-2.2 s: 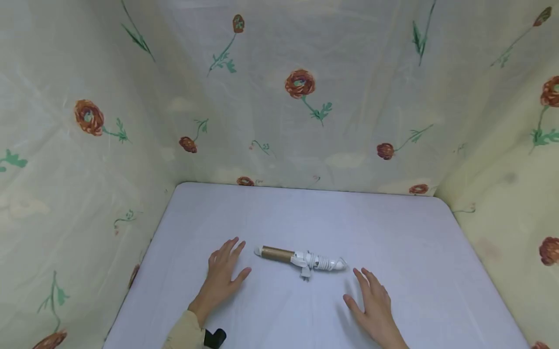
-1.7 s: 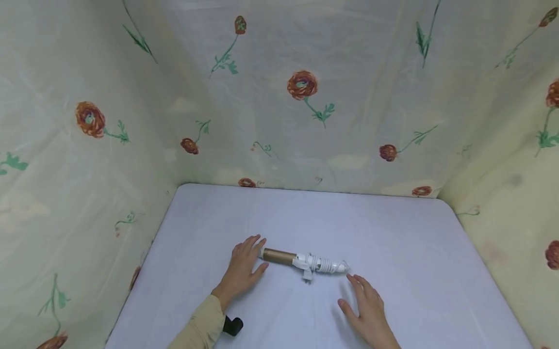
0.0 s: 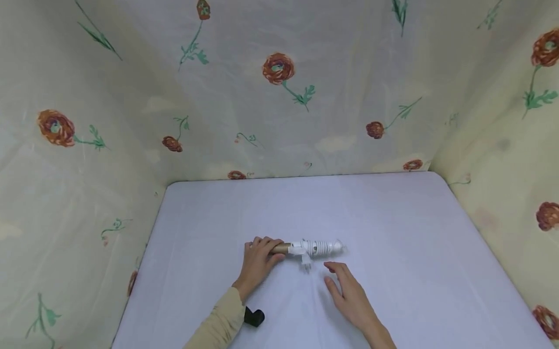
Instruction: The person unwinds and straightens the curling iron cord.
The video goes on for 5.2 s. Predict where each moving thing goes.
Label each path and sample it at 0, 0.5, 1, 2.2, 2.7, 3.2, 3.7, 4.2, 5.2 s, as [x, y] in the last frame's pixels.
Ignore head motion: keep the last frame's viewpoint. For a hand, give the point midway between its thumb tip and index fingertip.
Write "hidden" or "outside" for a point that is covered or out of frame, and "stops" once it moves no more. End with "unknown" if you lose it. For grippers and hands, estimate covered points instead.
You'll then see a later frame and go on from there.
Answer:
white and gold curling iron with cord: [295, 248] [289, 232] [290, 235] [289, 237] [290, 239] [288, 233] [287, 236] [285, 242] [282, 249]
left hand: [295, 243] [285, 231] [286, 233] [287, 234] [288, 236] [286, 231] [284, 233] [284, 236] [277, 241]
right hand: [332, 264] [325, 257] [304, 235] [306, 234] [309, 234] [306, 226] [310, 224] [311, 222] [320, 223]

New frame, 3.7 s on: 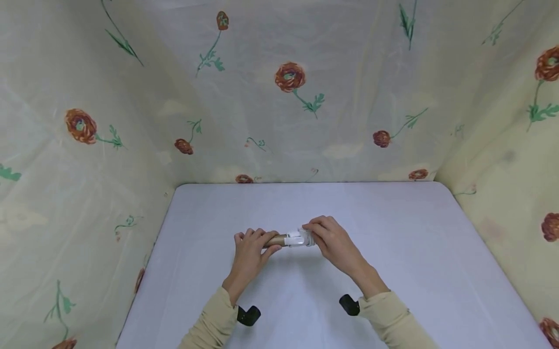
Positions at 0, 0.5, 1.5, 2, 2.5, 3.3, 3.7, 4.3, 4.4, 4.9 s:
white and gold curling iron with cord: [294, 238] [293, 244] [289, 251] [290, 250] [290, 246] [290, 243] [288, 240] stops
right hand: [316, 227] [318, 225] [326, 227] [329, 239] [322, 247] [311, 256] [309, 257] [311, 259] stops

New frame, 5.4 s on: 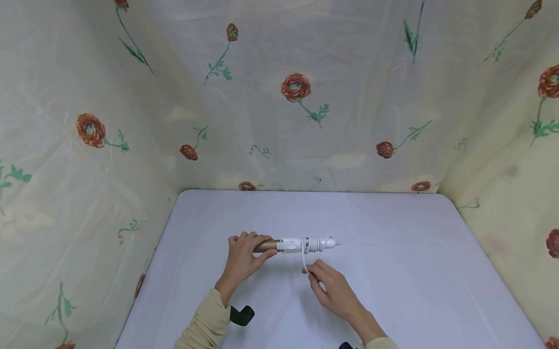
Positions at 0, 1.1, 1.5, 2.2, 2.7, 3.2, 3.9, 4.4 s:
white and gold curling iron with cord: [291, 245] [290, 245] [289, 244] [290, 250] [289, 252] [288, 257] [289, 263] [289, 263]
left hand: [286, 241] [285, 241] [284, 241] [285, 245] [284, 247] [283, 250] [283, 255] [284, 256]
right hand: [315, 267] [317, 254] [318, 248] [322, 238] [322, 230] [324, 227] [325, 230] [325, 236]

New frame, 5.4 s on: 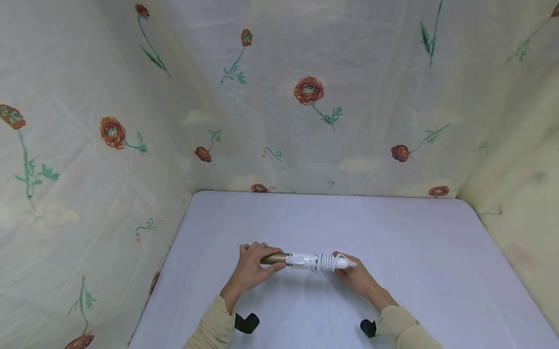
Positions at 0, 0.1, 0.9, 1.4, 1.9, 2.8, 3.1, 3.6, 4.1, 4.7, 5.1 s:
right hand: [338, 260] [337, 261] [326, 274] [322, 274] [322, 269] [324, 267] [326, 263] [328, 258] [328, 251] [334, 243] [335, 241]

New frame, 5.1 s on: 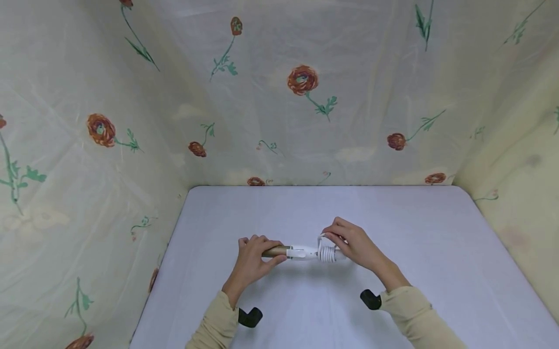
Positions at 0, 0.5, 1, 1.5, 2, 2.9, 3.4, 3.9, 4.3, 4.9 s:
right hand: [333, 233] [333, 233] [333, 237] [333, 240] [331, 246] [326, 260] [324, 266] [323, 269] [323, 269] [328, 263]

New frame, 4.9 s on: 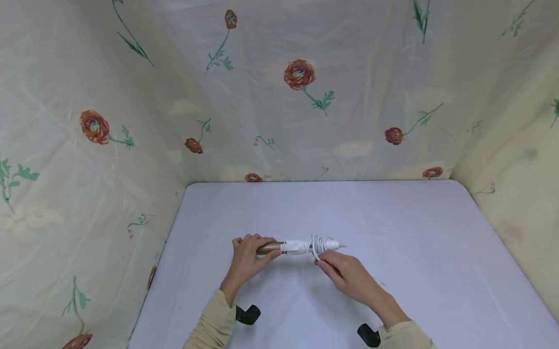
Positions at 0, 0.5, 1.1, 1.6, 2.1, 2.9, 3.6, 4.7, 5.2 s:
white and gold curling iron with cord: [295, 247] [296, 249] [297, 252] [297, 251] [295, 253] [294, 254] [293, 244] [289, 234] [289, 237]
right hand: [326, 258] [331, 248] [333, 239] [336, 235] [336, 235] [335, 238] [331, 248] [324, 257] [336, 252]

